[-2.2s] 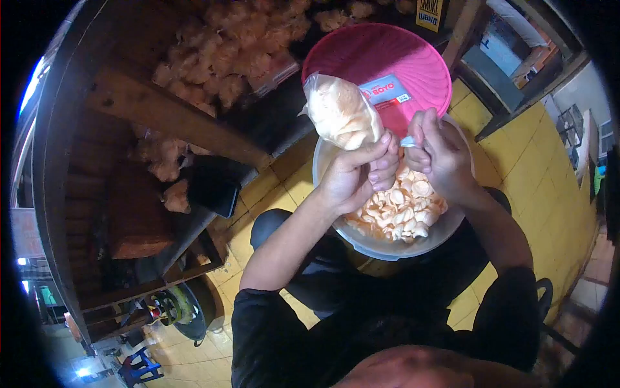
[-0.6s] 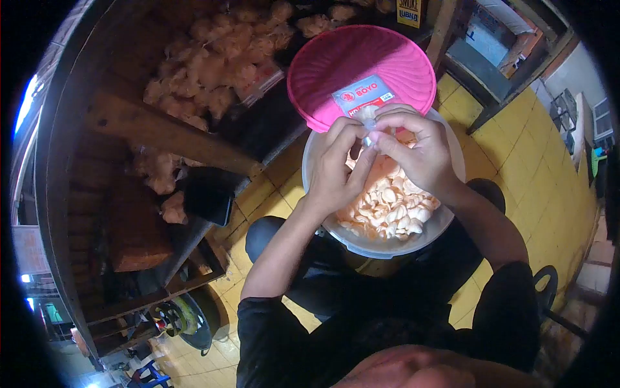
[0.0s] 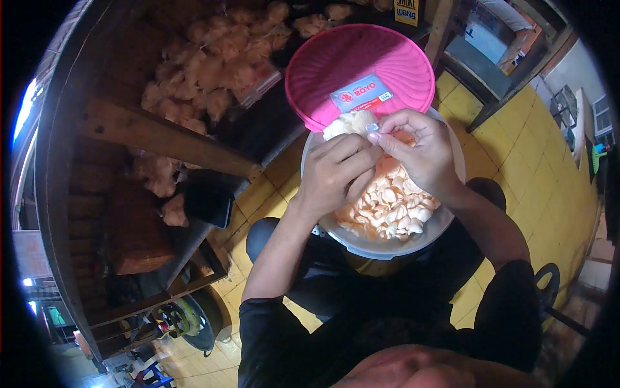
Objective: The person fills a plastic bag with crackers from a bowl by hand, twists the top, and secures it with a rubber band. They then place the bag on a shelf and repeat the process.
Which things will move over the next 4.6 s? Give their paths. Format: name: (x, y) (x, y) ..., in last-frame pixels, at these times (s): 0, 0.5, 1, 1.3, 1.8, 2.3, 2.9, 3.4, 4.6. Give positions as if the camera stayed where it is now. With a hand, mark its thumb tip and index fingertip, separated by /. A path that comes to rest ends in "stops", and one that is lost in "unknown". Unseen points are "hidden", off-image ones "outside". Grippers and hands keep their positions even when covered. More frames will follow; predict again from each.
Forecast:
clear plastic bag of crackers: (351, 127) (357, 125) (376, 191) (388, 171) (369, 161) (380, 176) (367, 161) (385, 161) hidden
Boyo packet of plastic bags: (361, 95) (361, 95) (361, 95) (361, 95) (361, 95) (361, 95) (361, 95) (361, 95) (378, 102)
left hand: (370, 163)/(377, 152) (364, 154)/(371, 145) (362, 152)/(365, 142) (370, 148)/(373, 139) (369, 150)/(364, 142) (369, 162)/(362, 151) (359, 148)/(363, 132) (383, 155)/(385, 139) (354, 100)/(354, 94)
right hand: (377, 137)/(376, 130) (377, 136)/(369, 126) (375, 154)/(368, 147) (380, 142)/(380, 134) (379, 139)/(373, 130) (383, 155)/(381, 147) (381, 146)/(377, 137) (390, 135)/(389, 139) (386, 130)/(378, 118)

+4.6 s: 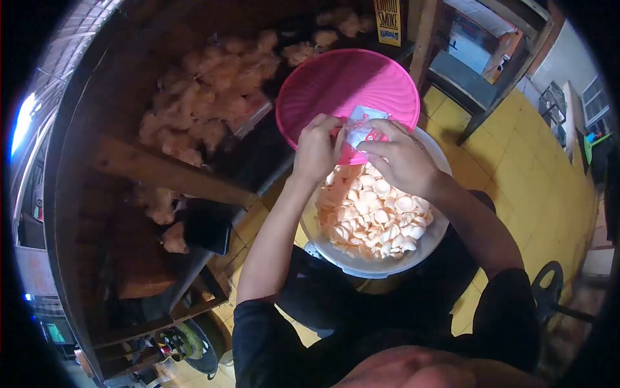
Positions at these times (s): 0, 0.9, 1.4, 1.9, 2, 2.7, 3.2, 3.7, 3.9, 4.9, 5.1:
Boyo packet of plastic bags: (364, 128) (368, 140) (366, 136) (348, 130) (340, 123) stops
clear plastic bag of crackers: hidden hidden hidden (372, 131) (376, 120) (380, 159) (357, 155) (323, 148) (321, 153) (304, 172) (305, 174)
handful of crackers: hidden hidden hidden hidden hidden hidden hidden hidden (370, 180) (375, 154) (373, 155)
left hand: (341, 128)/(341, 122) (367, 150)/(368, 139) (359, 153)/(357, 146) (334, 131)/(337, 120) (323, 129)/(326, 121) (386, 167)/(368, 164) (336, 143)/(327, 139) (300, 144)/(300, 139) (297, 151)/(310, 146) (351, 170)/(355, 140) (370, 173)/(364, 141)
right hand: (373, 156)/(364, 144) (381, 144)/(377, 138) (379, 149)/(373, 143) (390, 125)/(386, 129) (405, 108)/(402, 108) (366, 149)/(369, 131) (372, 141)/(370, 119) (378, 190)/(362, 148) (373, 190)/(363, 152) (365, 150)/(359, 147) (363, 150)/(363, 141)

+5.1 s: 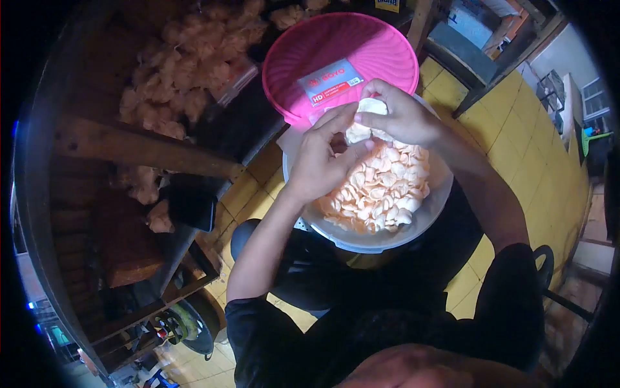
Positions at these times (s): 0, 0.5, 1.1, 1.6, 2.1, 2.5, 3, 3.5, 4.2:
clear plastic bag of crackers: (294, 141) (280, 138) (343, 141) (355, 153) (331, 154) (317, 151) (321, 145) (346, 144) (346, 149)
handful of crackers: (368, 120) (360, 123) (363, 137) (359, 140) hidden hidden hidden hidden hidden
handful of crackers: hidden hidden hidden hidden hidden (354, 176) (356, 158) (353, 127) (359, 132)
left hand: (366, 139)/(360, 104) (343, 126)/(340, 105) (337, 128)/(344, 114) (366, 156)/(362, 124) (314, 140)/(320, 120) (301, 126)/(308, 117) (305, 132)/(314, 123) (357, 151)/(345, 109) (351, 146)/(341, 114)
right hand: (358, 115)/(358, 105) (362, 117)/(351, 105) (355, 123)/(349, 98) (358, 129)/(346, 108) (347, 138)/(343, 117) (360, 190)/(347, 159) (353, 158)/(349, 156) (356, 107)/(347, 107) (363, 132)/(352, 120)

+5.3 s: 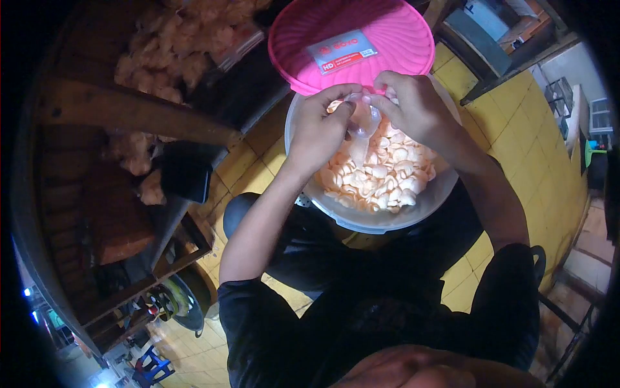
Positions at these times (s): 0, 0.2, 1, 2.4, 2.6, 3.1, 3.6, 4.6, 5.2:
clear plastic bag of crackers: (361, 126) (360, 124) (376, 109) (297, 61) (311, 50) (345, 43) (376, 135) (383, 126) (366, 128)
left hand: (350, 98)/(359, 91) (356, 96)/(362, 93) (344, 78)/(373, 136) (323, 56)/(352, 74) (347, 60)/(351, 92) (358, 91)/(359, 114) (359, 104)/(355, 96) (363, 101)/(355, 88) (354, 88)/(356, 77)
right hand: (370, 93)/(380, 82) (370, 96)/(387, 91) (383, 93)/(377, 76) (387, 55)/(377, 81) (406, 45)/(395, 78) (383, 97)/(384, 88) (368, 97)/(368, 84) (371, 86)/(368, 77) (368, 82)/(358, 67)

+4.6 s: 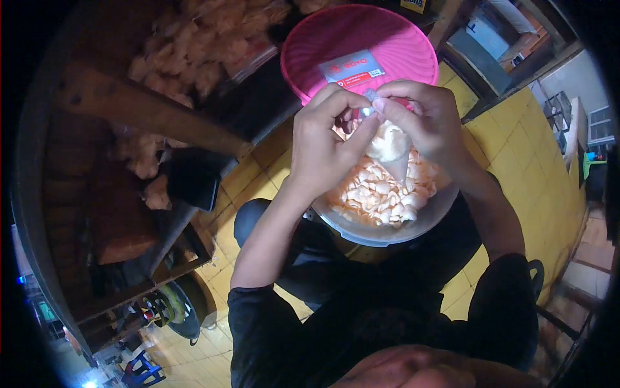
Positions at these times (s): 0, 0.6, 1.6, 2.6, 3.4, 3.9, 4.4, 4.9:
Boyo packet of plastic bags: (352, 70) (352, 70) (352, 70) (352, 70) (352, 70) (352, 70) (354, 71) (371, 82)
clear plastic bag of crackers: (389, 144) (374, 145) (381, 130) (377, 145) (390, 144) (391, 156) (291, 11) (291, 11)
left hand: (373, 120)/(366, 107) (366, 107)/(368, 97) (380, 115)/(377, 104) (371, 114)/(360, 102) (382, 115)/(387, 100) (384, 127)/(382, 120) (311, 84)/(324, 57) (346, 85)/(352, 76)
right hand: (382, 106)/(379, 98) (378, 101)/(370, 87) (388, 103)/(385, 92) (382, 120)/(378, 111) (392, 112)/(398, 112) (406, 99)/(398, 103) (395, 86)/(389, 76) (386, 107)/(376, 93)

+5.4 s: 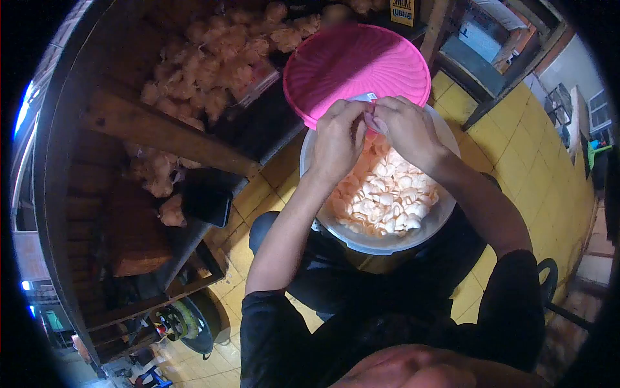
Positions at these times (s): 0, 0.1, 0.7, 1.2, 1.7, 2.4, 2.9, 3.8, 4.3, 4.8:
Boyo packet of plastic bags: (368, 110) (368, 110) (373, 118) (372, 112) (347, 82) (344, 87) stops
clear plastic bag: hidden hidden hidden (376, 118) (398, 89) (367, 120) (334, 125) (364, 140) (348, 140) (302, 154)
handful of crackers: hidden hidden hidden hidden hidden hidden (371, 179) (387, 132) (370, 138) (360, 141)
left hand: (360, 117)/(364, 103) (360, 118)/(362, 105) (378, 125)/(372, 109) (364, 116)/(365, 105) (337, 107)/(334, 92) (355, 122)/(348, 117) (315, 124)/(314, 114) (346, 140)/(351, 123) (366, 145)/(353, 114) (359, 146)/(366, 129)
right hand: (384, 121)/(380, 113) (379, 115)/(380, 107) (383, 106)/(378, 95) (386, 112)/(375, 105) (432, 57)/(433, 55) (379, 115)/(382, 98) (371, 192)/(359, 166) (381, 131)/(375, 120) (374, 148)/(358, 129) (376, 150)/(373, 145)

